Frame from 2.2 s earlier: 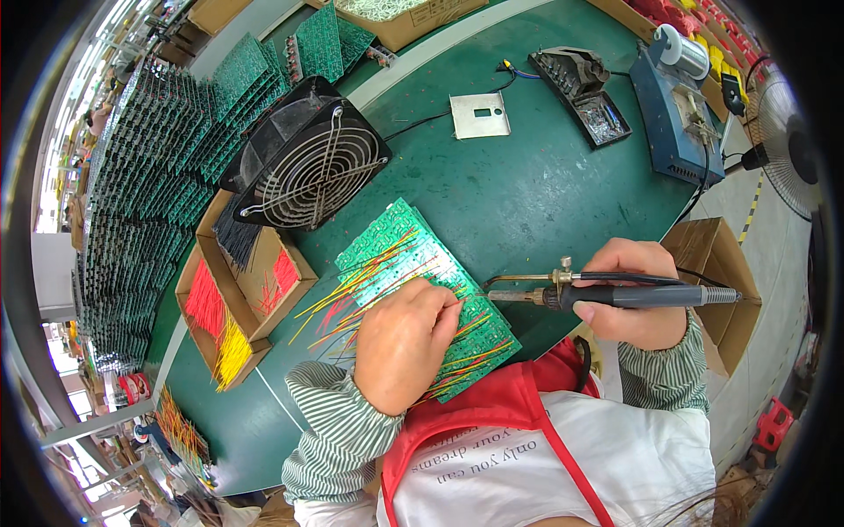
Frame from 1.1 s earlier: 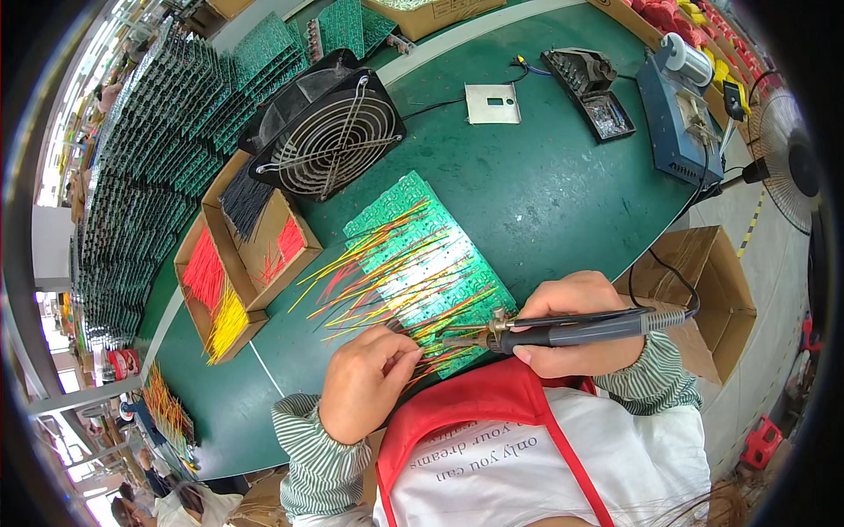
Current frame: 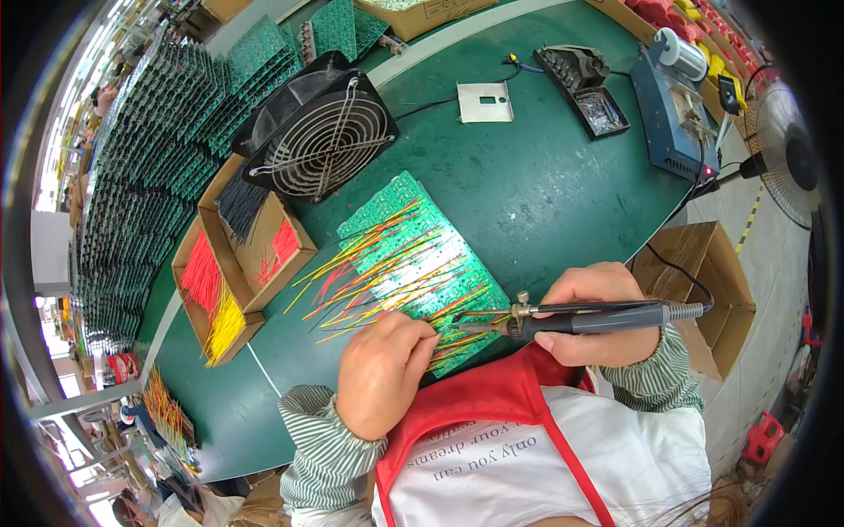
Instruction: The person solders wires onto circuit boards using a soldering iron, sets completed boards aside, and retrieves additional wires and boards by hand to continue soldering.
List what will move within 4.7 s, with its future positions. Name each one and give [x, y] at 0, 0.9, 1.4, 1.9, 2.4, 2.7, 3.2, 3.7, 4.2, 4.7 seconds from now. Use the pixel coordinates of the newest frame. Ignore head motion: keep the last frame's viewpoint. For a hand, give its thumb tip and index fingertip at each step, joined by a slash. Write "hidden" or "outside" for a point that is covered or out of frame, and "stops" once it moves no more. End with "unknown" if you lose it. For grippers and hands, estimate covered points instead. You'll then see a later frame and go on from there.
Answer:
grey soldering iron with solder feeder: [580, 321] [587, 290] [569, 275] [564, 262] [570, 263] [573, 266] [577, 264] [573, 254] [577, 259] [604, 293]
bunch of short red wires: hidden hidden hidden hidden [278, 241] [275, 235] [265, 224] [260, 210] [253, 213] [433, 327]
left hand: [430, 341]/[427, 336] [348, 331]/[346, 326] [290, 230]/[283, 220] [285, 238]/[283, 233] [288, 237]/[280, 234] [284, 229]/[280, 230] [273, 220]/[273, 218] [265, 205]/[266, 204] [258, 214]/[259, 210] [428, 334]/[422, 322]
right hand: [544, 338]/[550, 317] [554, 305]/[561, 281] [537, 285]/[542, 261] [532, 274]/[539, 253] [540, 275]/[545, 253] [541, 277]/[547, 256] [545, 276]/[549, 254] [543, 265]/[548, 243] [549, 268]/[553, 245] [573, 306]/[583, 278]

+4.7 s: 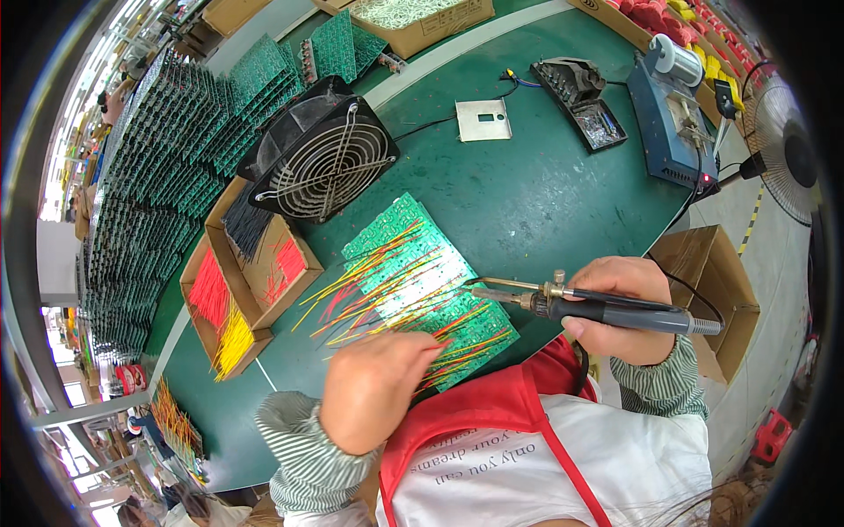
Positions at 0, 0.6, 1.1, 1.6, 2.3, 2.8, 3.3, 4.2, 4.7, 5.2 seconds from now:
grey soldering iron with solder feeder: [596, 310] [599, 332] [597, 329] [612, 327] [594, 331] [604, 327] [621, 322] [627, 326] [573, 387] [569, 383]
bunch of short red wires: [433, 345] [433, 342] [435, 342] [396, 346] [434, 340] [432, 343] [450, 335] [448, 327] [417, 392] [422, 391]
left hand: [428, 352]/[422, 341] [448, 343]/[439, 337] [447, 343]/[437, 340] [407, 349]/[402, 343] [447, 343]/[438, 339] [447, 345]/[437, 340] [453, 333]/[447, 327] [459, 329]/[450, 326] [431, 393]/[425, 389] [437, 393]/[428, 390]
right hand: [566, 324]/[575, 296] [562, 347]/[570, 328] [561, 345]/[569, 326] [576, 340]/[584, 321] [558, 345]/[565, 328] [569, 340]/[577, 323] [584, 334]/[592, 315] [593, 338]/[601, 317] [539, 400]/[546, 385] [534, 397]/[540, 381]

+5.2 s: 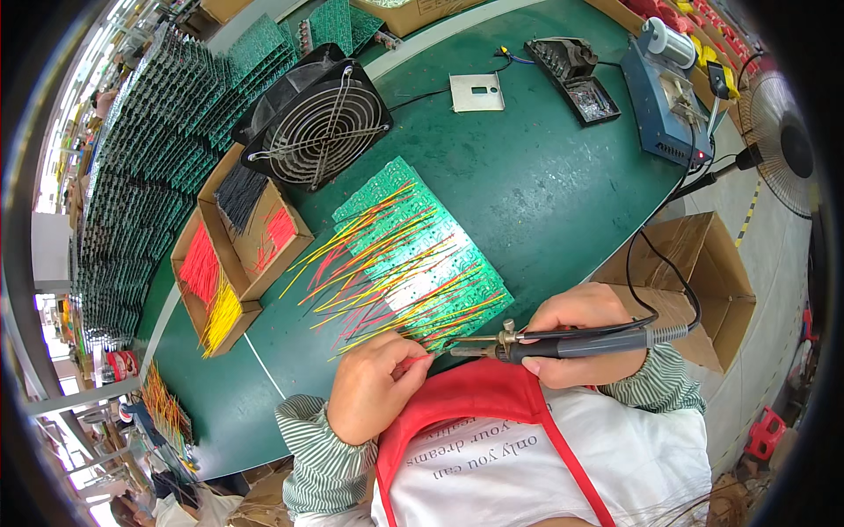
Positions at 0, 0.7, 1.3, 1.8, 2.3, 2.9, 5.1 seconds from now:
grey soldering iron with solder feeder: [570, 347] [595, 337] [598, 332] [617, 323] [614, 320] [630, 314] [579, 206]
green circuit board with red and yellow wires: [421, 253] [421, 253] [421, 253] [421, 253] [421, 253] [421, 253] [246, 347]
bunch of short red wires: [413, 361] [439, 349] [440, 348] hidden hidden hidden hidden
left hand: [429, 363]/[419, 360] [445, 350]/[440, 344] [444, 350]/[440, 345] [465, 338]/[460, 330] [468, 334]/[460, 330] [485, 320]/[481, 315] [198, 370]/[194, 362]
right hand: [533, 363]/[539, 344] [559, 350]/[565, 332] [564, 346]/[568, 327] [582, 337]/[591, 318] [580, 334]/[588, 315] [602, 326]/[608, 305] [580, 205]/[583, 199]

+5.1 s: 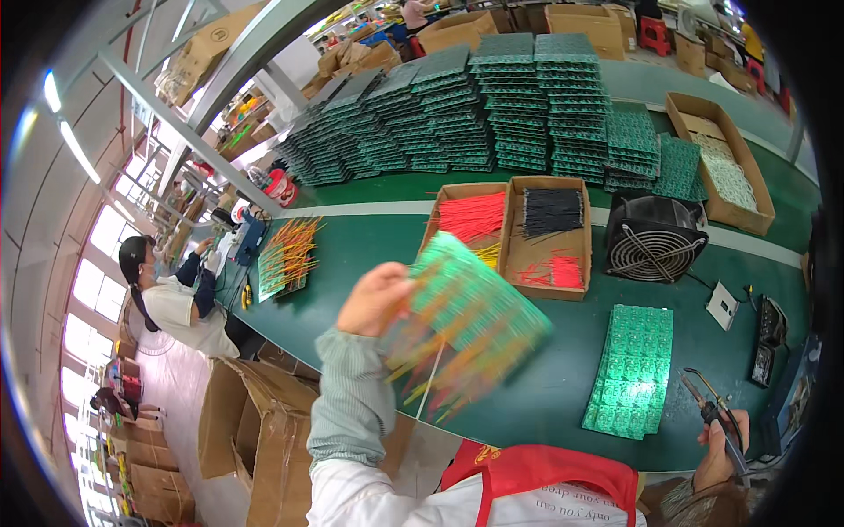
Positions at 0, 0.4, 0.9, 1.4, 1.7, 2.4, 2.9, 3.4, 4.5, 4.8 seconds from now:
grey soldering iron with solder feeder: [717, 422] [710, 412] [711, 408] [703, 404] [704, 398] [708, 404] [711, 410] [712, 402] [712, 396] [697, 389]
green circuit board with red and yellow wires: [472, 314] [269, 251] [280, 259] stops
bunch of long red wires: hidden hidden hidden hidden [470, 217] [469, 211] [473, 208] [488, 304] [611, 309] [597, 325]
left hand: [409, 284]/[410, 275] [243, 275]/[251, 271] [381, 250]/[381, 251] [476, 236]/[476, 218] [474, 229]/[470, 222] [473, 213]/[470, 208] [469, 219]/[470, 218] [504, 330]/[502, 324] [614, 313]/[613, 307] [605, 334]/[602, 328]
right hand: [720, 421]/[721, 419] [711, 413]/[715, 410] [710, 405]/[716, 401] [698, 401]/[704, 395] [696, 392]/[704, 389] [699, 399]/[706, 393] [705, 407]/[711, 404] [713, 402]/[716, 398] [697, 386]/[705, 377] [677, 379]/[685, 373]

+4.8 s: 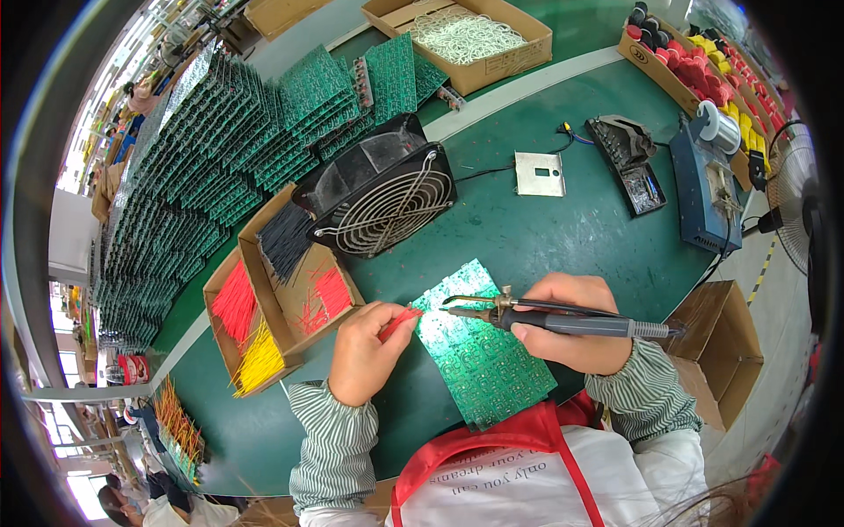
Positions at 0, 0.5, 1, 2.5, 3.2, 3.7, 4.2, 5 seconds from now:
grey soldering iron with solder feeder: [559, 321] [543, 318] [545, 314] [568, 301] [585, 294] [585, 290] [602, 287] [604, 285]
bunch of long red wires: [398, 321] [399, 321] [399, 320] [417, 308] [439, 292] [436, 293] [438, 282] [456, 278]
left hand: [413, 323]/[406, 319] [416, 320]/[406, 319] [416, 323]/[406, 320] [433, 310]/[422, 307] [451, 298]/[439, 293] [448, 298]/[436, 293] [445, 288]/[436, 280] [469, 282]/[458, 284]
right hand: [521, 331]/[528, 313] [502, 327]/[513, 309] [506, 323]/[516, 307] [533, 310]/[540, 293] [548, 300]/[555, 285] [550, 297]/[557, 281] [570, 293]/[576, 278] [569, 290]/[577, 277]

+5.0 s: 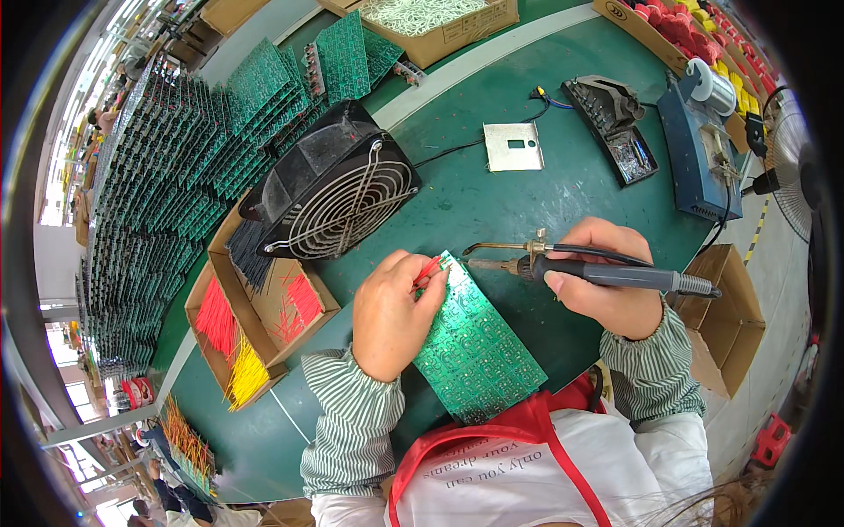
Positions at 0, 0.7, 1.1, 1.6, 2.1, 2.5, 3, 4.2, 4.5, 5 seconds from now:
grey soldering iron with solder feeder: [591, 273] [549, 344] [540, 340] [553, 335] [567, 330] [565, 329] [583, 326] [600, 317] [598, 320] [585, 319]
bunch of long red wires: [427, 271] [386, 345] [389, 348] [345, 346] [408, 336] [408, 336] [327, 330] [333, 306] [423, 321] [427, 313]
left hand: [442, 275]/[430, 277] [400, 348]/[390, 345] [409, 349]/[396, 344] [345, 340]/[341, 337] [422, 334]/[412, 333] [425, 334]/[415, 333] [319, 323]/[309, 321] [331, 307]/[327, 300] [431, 319]/[423, 315] [441, 320]/[430, 319]
right hand: [551, 282]/[559, 264] [509, 358]/[514, 339] [501, 355]/[505, 335] unknown

